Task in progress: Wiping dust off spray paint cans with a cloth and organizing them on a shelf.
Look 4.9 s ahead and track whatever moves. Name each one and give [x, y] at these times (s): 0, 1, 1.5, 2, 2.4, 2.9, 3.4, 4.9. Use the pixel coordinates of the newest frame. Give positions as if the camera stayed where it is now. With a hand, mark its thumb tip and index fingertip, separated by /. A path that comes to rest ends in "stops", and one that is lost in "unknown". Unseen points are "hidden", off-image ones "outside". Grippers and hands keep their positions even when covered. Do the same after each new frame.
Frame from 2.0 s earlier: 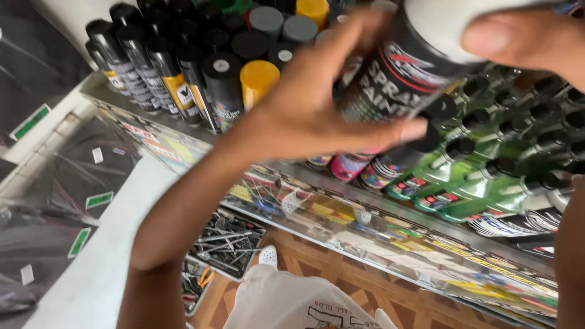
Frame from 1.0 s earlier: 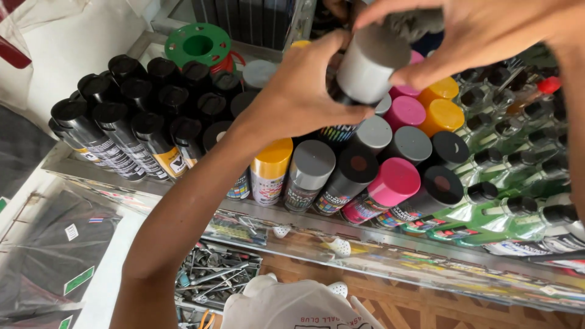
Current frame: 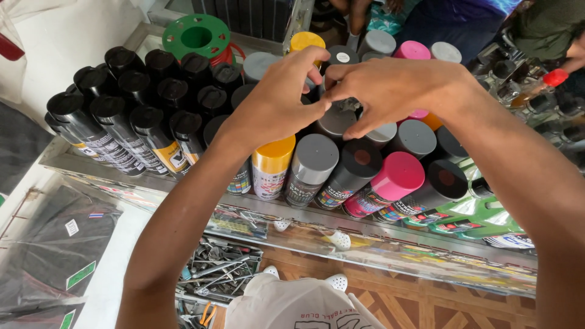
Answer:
black spray can with gray cap: hidden [340, 83] [390, 25] [427, 209] [370, 320] outside outside [352, 307]
dark wiping cloth: [350, 105] [352, 60] [382, 134] [415, 218] [444, 293] outside outside outside
left hand: [322, 108]/[328, 60] [305, 85]/[312, 65] [405, 57]/outside [418, 282]/[429, 194] [371, 325]/[354, 290] outside/[412, 298] outside/[375, 291] outside/[361, 296]
right hand: [353, 135]/[330, 107] [362, 95]/[341, 61] unknown

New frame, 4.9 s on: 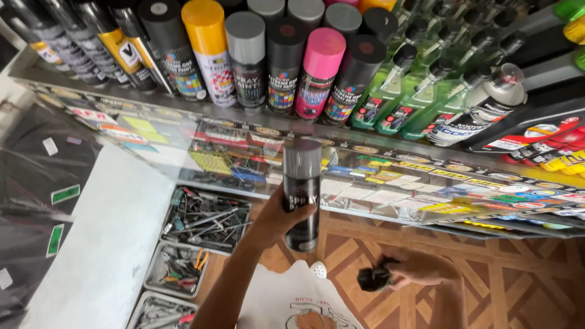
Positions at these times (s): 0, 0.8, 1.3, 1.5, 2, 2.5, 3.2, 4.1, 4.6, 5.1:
black spray can with gray cap: [302, 195] [312, 201] [315, 196] [311, 193] [313, 198] [321, 202] [306, 185] [314, 188] [325, 189] [374, 204]
dark wiping cloth: [376, 276] [326, 199] [334, 202] [324, 194] [322, 183] [328, 191] [315, 231] [323, 206] [341, 209] [384, 199]
left hand: [313, 213]/[312, 189] [310, 188]/[312, 173] [317, 190]/[319, 171] [310, 189]/[312, 169] [300, 189]/[313, 176] [314, 191]/[325, 182] [296, 182]/[303, 171] [313, 186]/[317, 175] [311, 194]/[327, 185] [364, 206]/[375, 193]
right hand: [394, 271]/[382, 268] [312, 219]/[322, 180] [327, 208]/[337, 177] [318, 208]/[331, 174] [321, 198]/[331, 158] [329, 203]/[339, 167] [316, 243]/[316, 215] [309, 233]/[329, 184] [325, 233]/[345, 185] [375, 229]/[393, 184]

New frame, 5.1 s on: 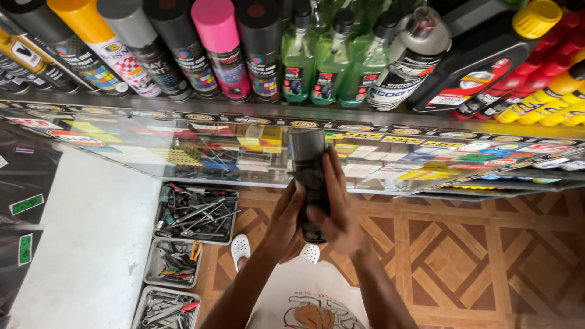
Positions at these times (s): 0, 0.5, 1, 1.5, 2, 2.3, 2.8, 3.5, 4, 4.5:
black spray can with gray cap: [312, 186] [347, 195] [327, 189] [275, 184] [232, 189] [185, 171] [180, 170] [178, 178] [231, 175] [263, 172]
dark wiping cloth: [315, 179] [356, 182] [341, 199] [286, 208] [230, 203] [218, 192] [226, 217] [239, 229] [241, 149] [268, 143]
left hand: [299, 188]/[315, 173] [339, 190]/[350, 178] [319, 191]/[326, 174] [271, 187]/[281, 174] [224, 180]/[238, 173] [186, 171]/[194, 161] [197, 178]/[181, 151] [185, 200]/[192, 156] [238, 203]/[238, 172] [269, 193]/[256, 163]
right hand: [311, 212]/[320, 162] [348, 204]/[363, 159] [340, 220]/[345, 175] [285, 229]/[288, 185] [224, 222]/[233, 178] [215, 209]/[215, 176] [231, 211]/[227, 195] [243, 215]/[238, 202] [222, 184]/[235, 168] [247, 202]/[239, 163]

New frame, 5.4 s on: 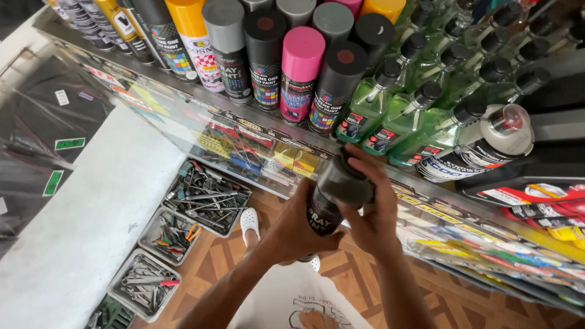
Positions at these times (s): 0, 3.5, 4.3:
black spray can with gray cap: [327, 205] outside outside
dark wiping cloth: [353, 179] outside [343, 5]
left hand: [343, 237]/[321, 195] outside [284, 6]/outside
right hand: [334, 193]/[352, 159] [322, 9]/outside [318, 1]/outside

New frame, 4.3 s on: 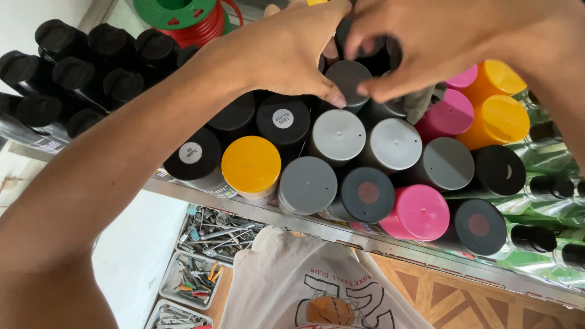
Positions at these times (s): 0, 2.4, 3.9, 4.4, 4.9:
black spray can with black cap: hidden outside [309, 283] [317, 288] [353, 293]
dark wiping cloth: [413, 91] outside [321, 310] outside outside
left hand: [330, 103]/[343, 38] outside [289, 305]/[297, 251] [315, 314]/[305, 263] [354, 319]/[347, 271]
right hand: [373, 87]/[367, 57] outside outside/[296, 321] outside outside

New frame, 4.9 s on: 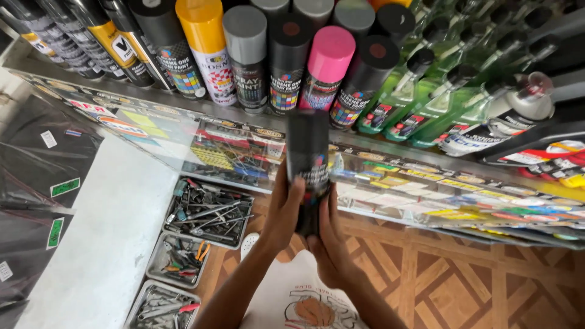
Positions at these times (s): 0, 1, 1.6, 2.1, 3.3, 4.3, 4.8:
black spray can with black cap: [308, 172] [301, 178] [322, 191] [322, 180] [308, 182] [314, 178] [312, 170]
dark wiping cloth: [315, 218] [309, 228] [336, 202] [363, 197] [314, 198] [309, 204] [313, 211]
left hand: [307, 187]/[305, 160] [302, 185]/[296, 162] [319, 195]/[317, 175] [314, 185]/[316, 163] [298, 182]/[311, 171] [296, 181]/[312, 171] [298, 170]/[315, 162]
right hand: [314, 231]/[322, 195] [307, 237]/[320, 193] [335, 204]/[349, 163] [372, 186]/[375, 171] [314, 220]/[323, 177] [312, 223]/[306, 189] [318, 223]/[300, 204]

